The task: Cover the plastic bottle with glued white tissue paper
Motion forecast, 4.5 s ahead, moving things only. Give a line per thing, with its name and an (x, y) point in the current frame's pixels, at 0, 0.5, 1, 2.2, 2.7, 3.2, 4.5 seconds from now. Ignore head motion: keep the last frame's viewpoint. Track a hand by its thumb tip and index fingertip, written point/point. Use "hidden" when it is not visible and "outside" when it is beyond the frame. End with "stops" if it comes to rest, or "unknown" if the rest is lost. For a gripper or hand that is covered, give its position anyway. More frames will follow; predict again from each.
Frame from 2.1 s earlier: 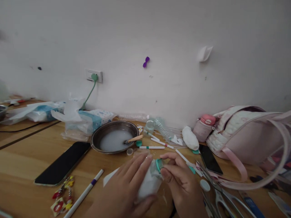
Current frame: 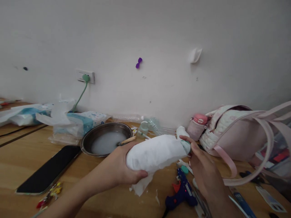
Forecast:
tissue-covered plastic bottle with green cap: (156, 154) (157, 147) (153, 155) (144, 170) (135, 183) (131, 156) (144, 150)
left hand: (145, 174)/(147, 149) (145, 162)/(141, 130) (132, 156)/(145, 139) (151, 187)/(151, 154) (137, 200)/(147, 181) (124, 143)/(119, 124) (126, 146)/(134, 124)
right hand: (191, 144)/(183, 140) (187, 143)/(184, 139) (175, 148)/(175, 148) (155, 164)/(153, 166) (150, 166)/(150, 171) unknown

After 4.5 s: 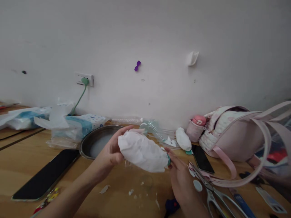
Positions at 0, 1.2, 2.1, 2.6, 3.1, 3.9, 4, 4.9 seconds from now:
tissue-covered plastic bottle with green cap: (143, 153) (141, 162) (135, 153) (139, 157) (129, 188) (130, 154) (126, 157) (124, 159)
left hand: (124, 150)/(132, 127) (131, 140)/(139, 144) (127, 140)/(119, 126) (123, 145)/(135, 134) (124, 208)/(145, 177) (106, 133)/(123, 131) (106, 138)/(118, 134) unknown
right hand: (169, 152)/(165, 148) (171, 154)/(165, 153) (161, 158)/(157, 156) (162, 158)/(157, 156) (148, 175)/(142, 175) (158, 163)/(153, 164) (155, 170)/(148, 178) (150, 186)/(144, 188)

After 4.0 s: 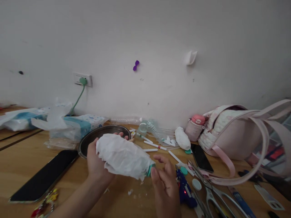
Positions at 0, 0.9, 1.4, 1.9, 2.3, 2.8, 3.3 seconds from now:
tissue-covered plastic bottle with green cap: (124, 157) (122, 159) (121, 158) (116, 160) (128, 156) (145, 157) (139, 148)
right hand: (153, 169)/(146, 177) (148, 185)/(142, 187) (150, 186)/(144, 180) (150, 185)/(143, 186) (146, 169)/(142, 168) (137, 189)/(133, 186) (155, 165)/(152, 165)

